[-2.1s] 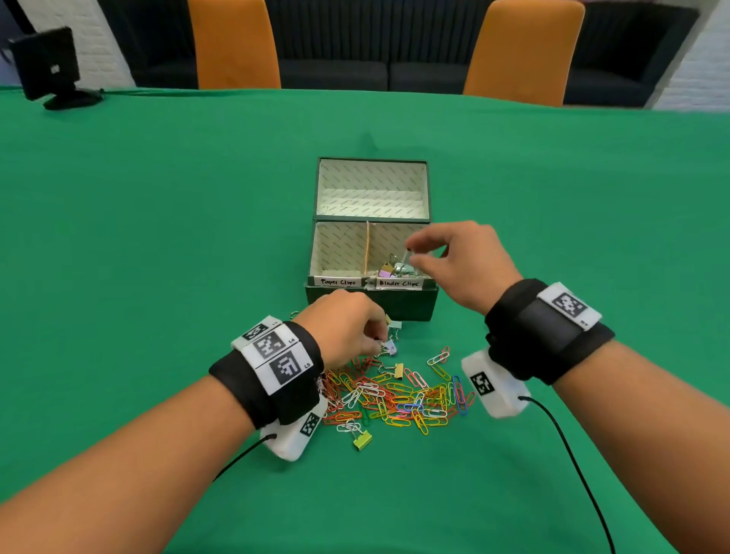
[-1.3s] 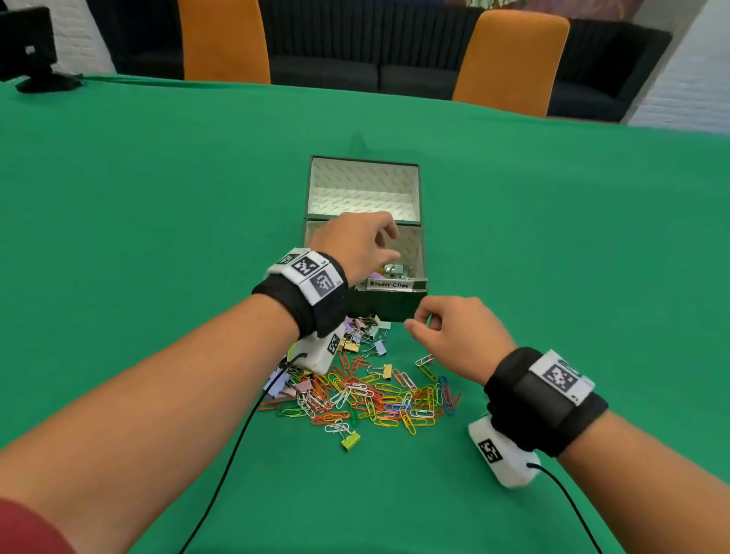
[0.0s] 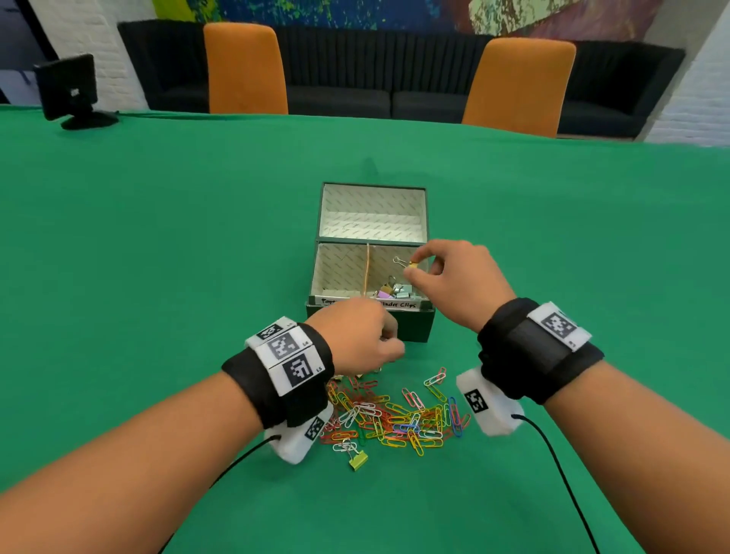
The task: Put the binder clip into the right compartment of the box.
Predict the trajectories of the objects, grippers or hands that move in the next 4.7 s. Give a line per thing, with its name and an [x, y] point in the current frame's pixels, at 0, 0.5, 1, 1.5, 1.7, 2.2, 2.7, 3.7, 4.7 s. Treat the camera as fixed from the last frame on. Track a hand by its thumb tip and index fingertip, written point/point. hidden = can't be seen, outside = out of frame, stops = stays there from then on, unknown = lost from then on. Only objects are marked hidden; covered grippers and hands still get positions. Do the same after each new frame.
small mint binder clip: [392, 344] [392, 344] [395, 357] [398, 369] [405, 368] [398, 358] [396, 351] hidden hidden
purple binder clip: [361, 349] [361, 349] [361, 349] [361, 349] [361, 349] [361, 349] [361, 349] [361, 349] [360, 366]
small yellow binder clip: hidden hidden hidden hidden hidden [382, 346] [382, 346] [382, 346] [419, 359]
left hand: [398, 341]/[383, 354] [396, 230]/[391, 237] [399, 344]/[387, 339] [381, 374]/[378, 358] [373, 369]/[373, 368] [359, 382]/[358, 369] [364, 393]/[363, 382] [413, 271]/[403, 267] [363, 366]/[370, 356]
right hand: [405, 267]/[410, 266] [415, 297]/[414, 298] [404, 350]/[381, 336] [401, 372]/[403, 368] [410, 372]/[414, 371] [400, 362]/[406, 362] [397, 357]/[402, 357] [417, 329]/[407, 331] [419, 364]/[407, 353]

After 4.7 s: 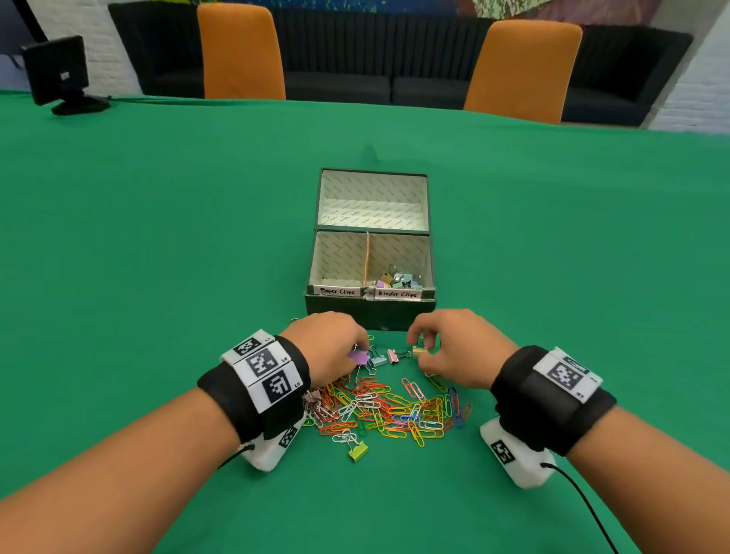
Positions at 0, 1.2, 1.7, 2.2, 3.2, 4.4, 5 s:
purple binder clip: [360, 358] [395, 280] [395, 280] [395, 280] hidden hidden hidden
gold binder clip: hidden [331, 353] [330, 351] [375, 330] hidden hidden hidden
large pink binder clip: [291, 404] [291, 404] [291, 404] [291, 404] [291, 404] hidden [374, 265]
large purple binder clip: hidden [320, 334] [320, 334] [320, 334] hidden [345, 345] [405, 278]
large pale blue binder clip: hidden hidden [305, 380] [319, 368] hidden [395, 273] [395, 273]
left hand: [363, 357]/[370, 347] [361, 287]/[364, 287] [309, 389]/[293, 369] [307, 363]/[322, 354] [395, 270]/[404, 265] [313, 398]/[298, 388] [387, 265]/[369, 269]
right hand: [420, 355]/[408, 344] [388, 342]/[378, 340] [324, 355]/[330, 339] [375, 335]/[366, 331] [428, 298]/[419, 298] [343, 341]/[331, 339] [401, 249]/[397, 243]

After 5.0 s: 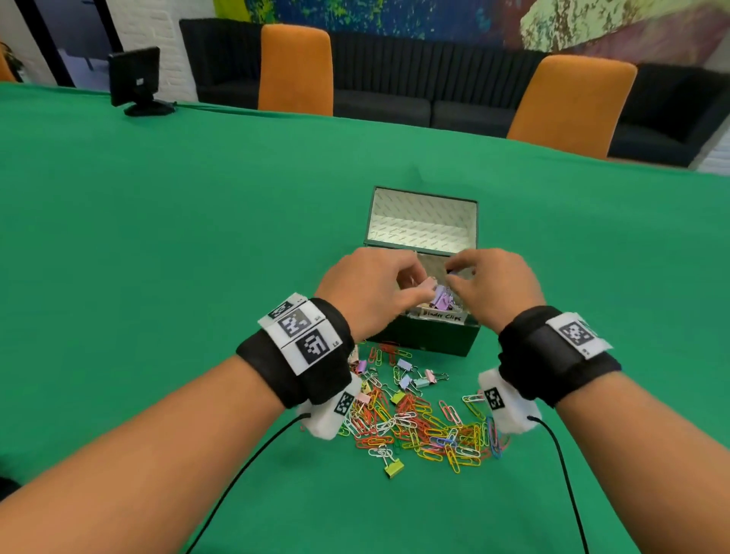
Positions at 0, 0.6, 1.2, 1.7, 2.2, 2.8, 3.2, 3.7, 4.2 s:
pale pink binder clip: [352, 354] [352, 354] [352, 354] [362, 362] [413, 320] hidden hidden hidden hidden
left hand: [440, 286]/[420, 288] [444, 285]/[429, 291] [353, 344]/[353, 331] [363, 361]/[369, 348] [425, 310]/[420, 309] [431, 302]/[437, 298] [403, 346]/[408, 343] [407, 403]/[406, 388] [415, 389]/[415, 379]
right hand: [449, 271]/[445, 265] [466, 300]/[452, 302] [396, 363]/[394, 357] [415, 368]/[408, 365] [436, 353]/[437, 343] [471, 271]/[476, 268] [443, 304]/[439, 306] [447, 377]/[439, 374] [441, 381]/[427, 371]

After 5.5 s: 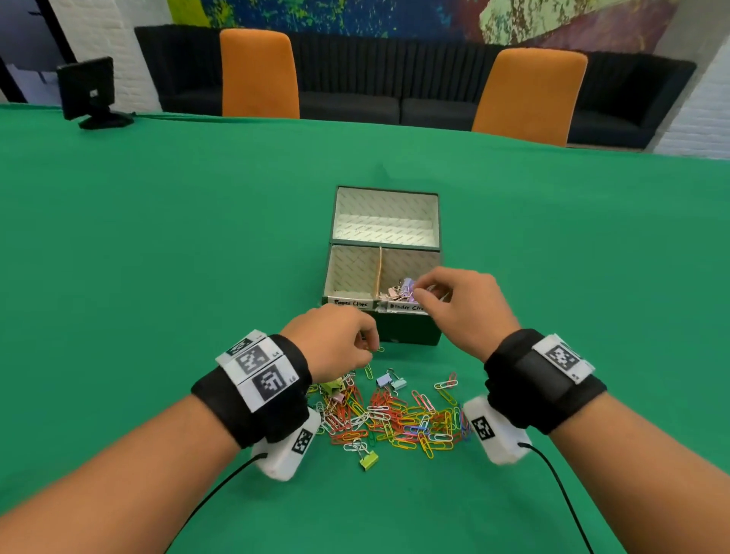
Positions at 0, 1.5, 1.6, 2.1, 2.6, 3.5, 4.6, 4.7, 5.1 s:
large olive green binder clip: [329, 382] [329, 382] [329, 382] [329, 382] [329, 382] [366, 368] [428, 295] stops
left hand: [369, 352]/[377, 349] [401, 263]/[399, 263] [407, 253]/[405, 254] [377, 303]/[386, 303] [304, 367]/[327, 357] [327, 364]/[314, 358] [395, 299]/[402, 284] [377, 320]/[384, 311] [354, 401]/[340, 382]
right hand: [415, 292]/[415, 296] [419, 289]/[418, 289] [420, 285]/[416, 286] [394, 343]/[385, 344] [334, 389]/[328, 371] [381, 352]/[371, 357] [410, 348]/[406, 350] [393, 377]/[390, 375] [351, 379]/[356, 363]

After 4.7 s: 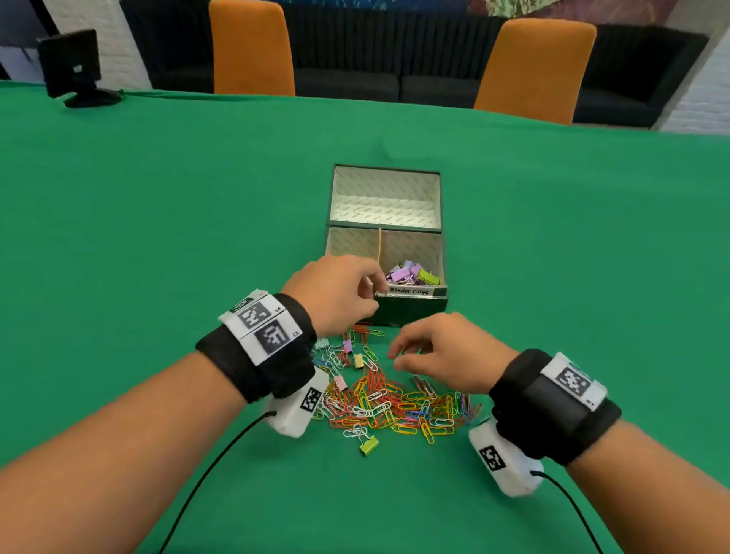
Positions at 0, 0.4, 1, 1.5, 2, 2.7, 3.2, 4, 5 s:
small yellow binder clip: [358, 361] [359, 360] [406, 333] hidden hidden hidden hidden hidden hidden
gold binder clip: hidden hidden hidden hidden hidden [311, 337] [307, 342] [423, 271] hidden
left hand: [376, 303]/[384, 294] [353, 385]/[338, 367] [365, 371]/[366, 359] [394, 286]/[394, 278] [417, 270]/[429, 257] [313, 348]/[323, 324] [303, 348]/[313, 337] [421, 264]/[425, 255] [322, 381]/[311, 360]
right hand: [393, 362]/[389, 360] [350, 363]/[355, 347] [406, 339]/[397, 330] [433, 267]/[430, 252] [443, 304]/[433, 304] [323, 347]/[325, 336] [348, 357]/[353, 351] [443, 283]/[447, 282] [354, 437]/[352, 420]

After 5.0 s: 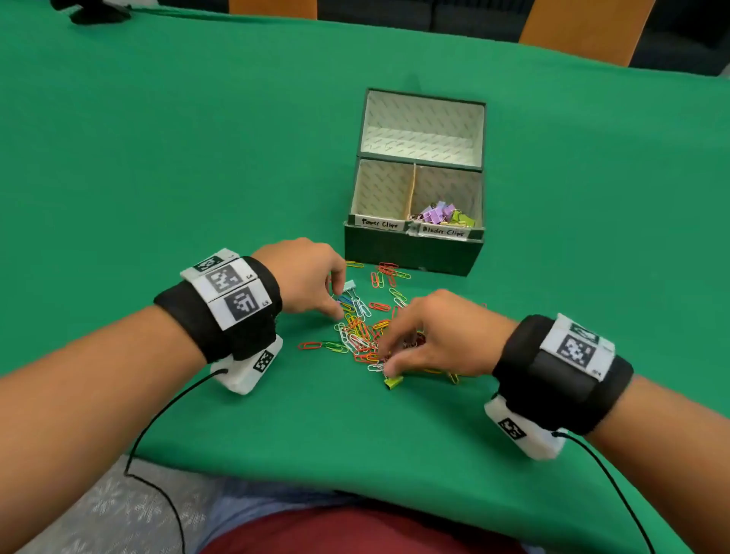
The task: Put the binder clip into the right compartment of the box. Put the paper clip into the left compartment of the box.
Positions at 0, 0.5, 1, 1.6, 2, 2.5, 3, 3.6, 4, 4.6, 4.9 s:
lime green binder clip: [394, 380] [398, 361] [402, 341] [460, 184] hidden hidden hidden hidden hidden hidden hidden
small purple binder clip: hidden hidden [335, 309] [398, 234] [448, 176] hidden hidden hidden hidden hidden hidden
small mint binder clip: [348, 286] [348, 286] [348, 286] [348, 286] [348, 286] [348, 286] [348, 286] [380, 286] hidden hidden hidden
left hand: [347, 317]/[336, 296] [337, 295]/[338, 289] [340, 321]/[338, 304] [401, 198]/[406, 196] [443, 179]/[458, 174] [433, 204]/[445, 203] [323, 276]/[336, 270] [380, 348]/[364, 334] [387, 362]/[401, 336] [388, 313]/[390, 302] [385, 313]/[388, 305]
right hand: [380, 370]/[377, 355] [392, 367]/[369, 356] [404, 334]/[401, 328] [464, 172]/[453, 167] [484, 195]/[474, 199] [457, 264]/[448, 267] [366, 291]/[366, 285] [372, 300]/[374, 287] [450, 216]/[443, 214] [461, 258]/[459, 263] [453, 345]/[467, 319]

